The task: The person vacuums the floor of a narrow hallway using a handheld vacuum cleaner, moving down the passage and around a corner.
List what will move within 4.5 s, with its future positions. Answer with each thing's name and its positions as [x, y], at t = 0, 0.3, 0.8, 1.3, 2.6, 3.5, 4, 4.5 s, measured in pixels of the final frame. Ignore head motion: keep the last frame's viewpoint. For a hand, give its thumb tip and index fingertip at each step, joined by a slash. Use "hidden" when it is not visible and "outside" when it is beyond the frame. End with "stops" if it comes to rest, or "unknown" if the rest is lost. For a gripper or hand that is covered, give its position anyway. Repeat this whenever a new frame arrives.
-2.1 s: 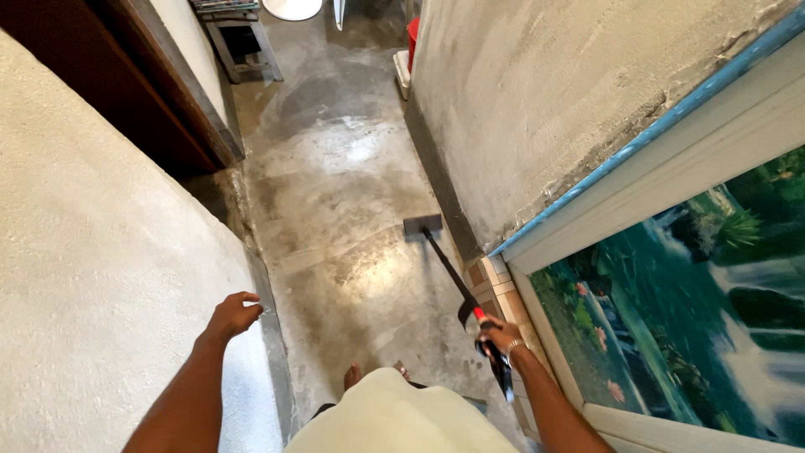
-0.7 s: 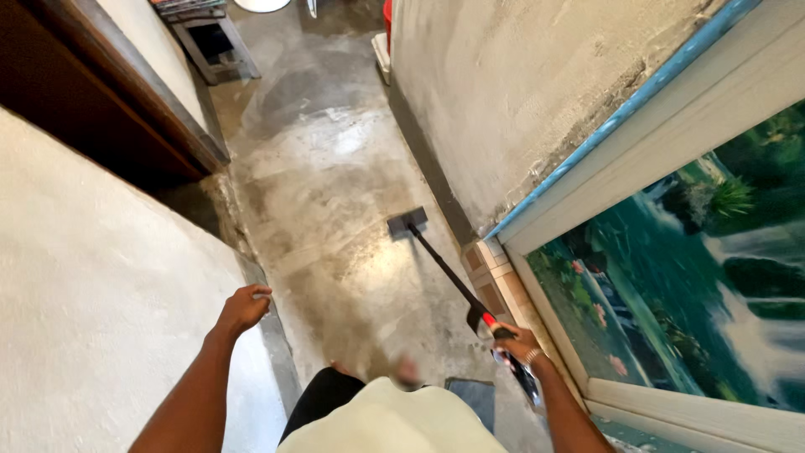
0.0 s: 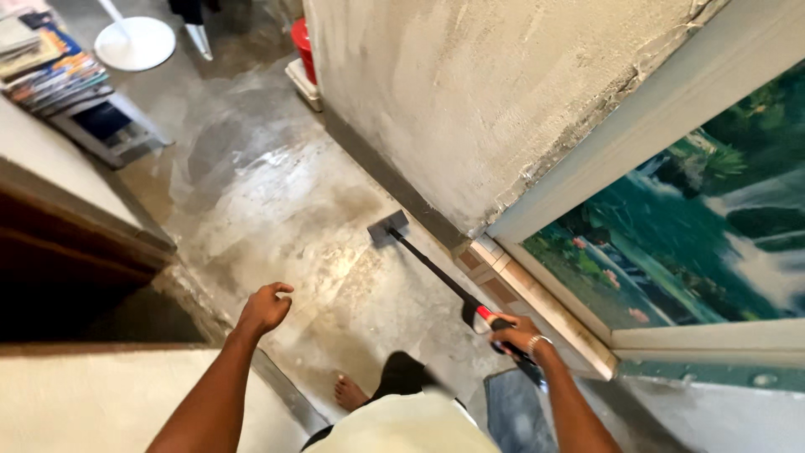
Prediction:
black and red stick vacuum cleaner: [467, 297] [472, 300] [464, 245] [402, 203] [321, 257] [316, 264] [330, 233] [362, 219]
left hand: [286, 301]/[289, 290] [283, 247]/[287, 239] [294, 154]/[303, 152] [342, 104]/[355, 108] [436, 103]/[442, 114] [446, 125]/[453, 135] [415, 150]/[417, 166] [436, 131]/[444, 151]
right hand: [492, 338]/[490, 316] [503, 346]/[502, 321] [496, 278]/[493, 264] [401, 233]/[418, 227] [294, 238]/[302, 269] [296, 241]/[298, 273] [315, 213]/[316, 236] [353, 203]/[350, 216]

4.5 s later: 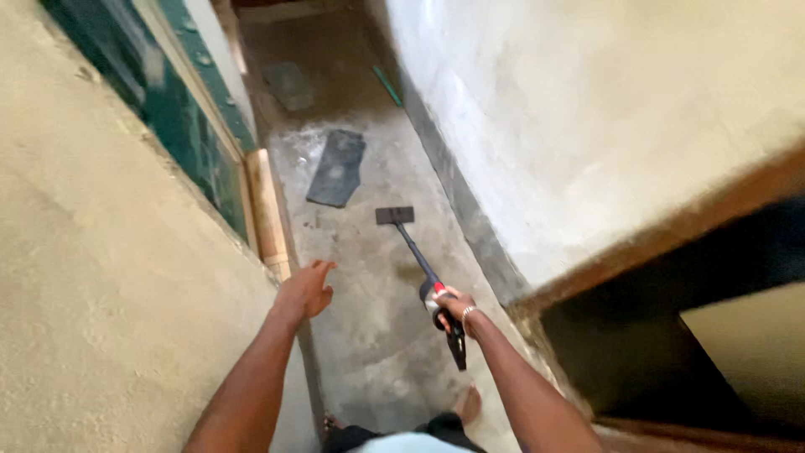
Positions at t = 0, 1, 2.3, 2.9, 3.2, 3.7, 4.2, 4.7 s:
black and red stick vacuum cleaner: [431, 277] [393, 280] [372, 265] [365, 272] [367, 275] [346, 255] [356, 303] [363, 302]
left hand: [334, 293]/[340, 269] [324, 301]/[330, 282] [318, 293]/[312, 280] [320, 296]/[313, 283] [311, 295]/[305, 284] [302, 294]/[299, 288] [298, 295]/[299, 291] [295, 303]/[293, 297]
right hand: [435, 292]/[438, 292] [394, 308]/[398, 297] [372, 285]/[376, 282] [370, 289]/[372, 289] [377, 297]/[376, 289] [350, 277]/[355, 263] [363, 329]/[365, 316] [368, 327]/[373, 318]

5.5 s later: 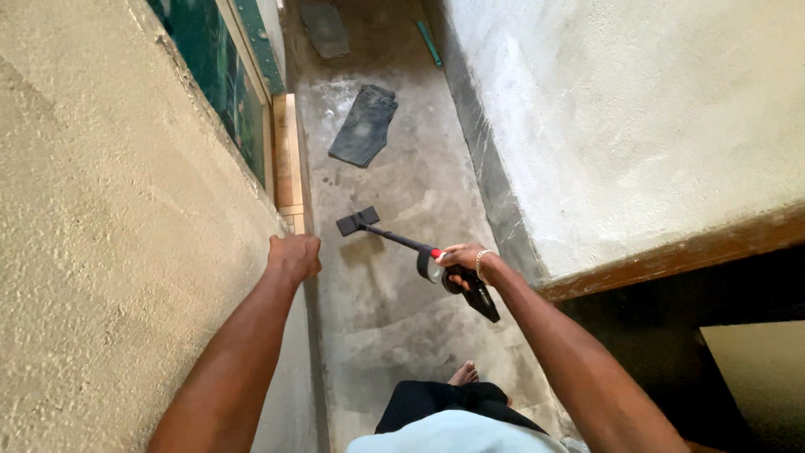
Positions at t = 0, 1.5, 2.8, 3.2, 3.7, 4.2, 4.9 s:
black and red stick vacuum cleaner: [424, 249] [444, 258] [451, 260] [456, 282] [462, 276] [468, 286] [491, 322]
left hand: [310, 260]/[312, 254] [311, 271]/[312, 263] [321, 269]/[324, 256] [351, 300]/[355, 285] [328, 303]/[332, 286] [347, 314]/[351, 299] [330, 312]/[334, 296]
right hand: [438, 262]/[439, 259] [451, 280]/[451, 277] [451, 278]/[454, 279] [457, 299]/[458, 302] [470, 296]/[470, 295] [473, 305]/[471, 304] [503, 356]/[510, 337]

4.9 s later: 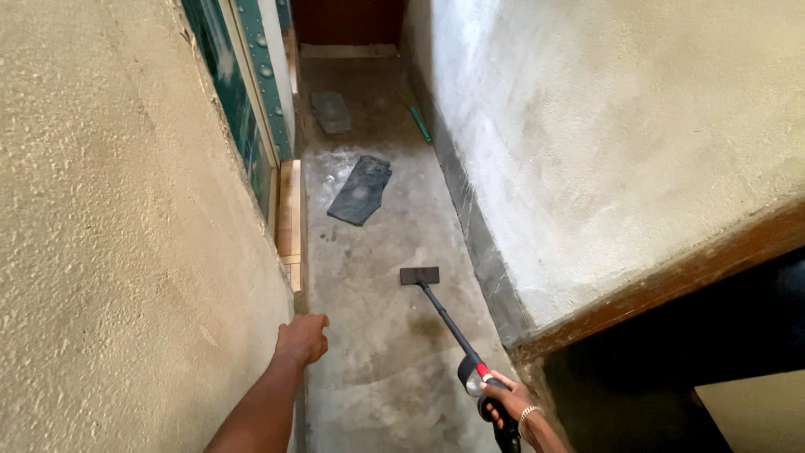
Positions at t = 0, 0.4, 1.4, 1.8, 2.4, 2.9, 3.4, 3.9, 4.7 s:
black and red stick vacuum cleaner: [472, 355] [461, 333] [465, 342] [466, 348] [468, 375] [457, 350] [473, 354] [495, 353] [545, 354]
left hand: [319, 339]/[324, 324] [320, 348]/[323, 330] [314, 344]/[316, 325] [309, 332]/[310, 305] [302, 324]/[305, 278] [302, 327]/[306, 281] [309, 330]/[314, 283] [315, 318]/[316, 276] [358, 277]/[348, 243]
right hand: [483, 387]/[490, 372] [466, 357]/[469, 349] [472, 370]/[479, 357] [471, 379]/[481, 364] [476, 409]/[486, 392] [461, 380]/[472, 367] [477, 379]/[484, 368] [498, 380]/[504, 370] [559, 386]/[563, 371]

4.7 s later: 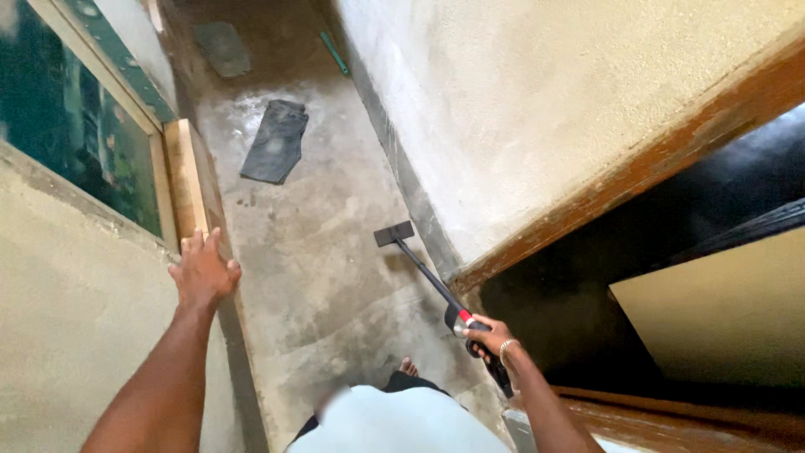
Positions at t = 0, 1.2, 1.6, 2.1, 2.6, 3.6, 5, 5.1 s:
black and red stick vacuum cleaner: [453, 302] [461, 253] [473, 292] [423, 272] [439, 308] [409, 203] [407, 145] [409, 149]
left hand: [233, 267]/[213, 230] [274, 309]/[256, 277] [247, 309]/[235, 277] [234, 275]/[238, 244] [222, 244]/[224, 217] [189, 148]/[182, 133] [165, 97]/[166, 88] [171, 98]/[172, 89]
right hand: [464, 331]/[471, 313] [467, 269]/[468, 268] [492, 323]/[495, 303] [422, 298]/[435, 284] [452, 349]/[463, 328] [422, 228]/[429, 217] [421, 166]/[426, 159] [426, 171]/[432, 162]

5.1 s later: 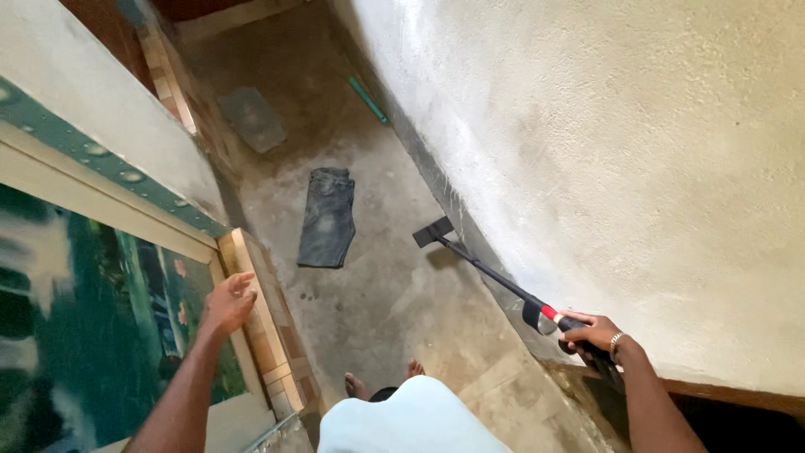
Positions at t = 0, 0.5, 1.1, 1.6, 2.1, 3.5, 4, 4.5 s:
black and red stick vacuum cleaner: [528, 298] [502, 279] [491, 274] [497, 303] [498, 343] [542, 323] [572, 358] [579, 380]
left hand: [254, 293]/[250, 276] [275, 327]/[276, 311] [311, 335]/[314, 323] [278, 393]/[283, 379] outside outside outside/[406, 449] outside
right hand: [563, 338]/[559, 312] [531, 310]/[527, 289] [523, 303]/[514, 281] [519, 339]/[517, 315] [517, 378]/[516, 347] [553, 349]/[551, 329] [588, 393]/[583, 369] [604, 420]/[595, 389]

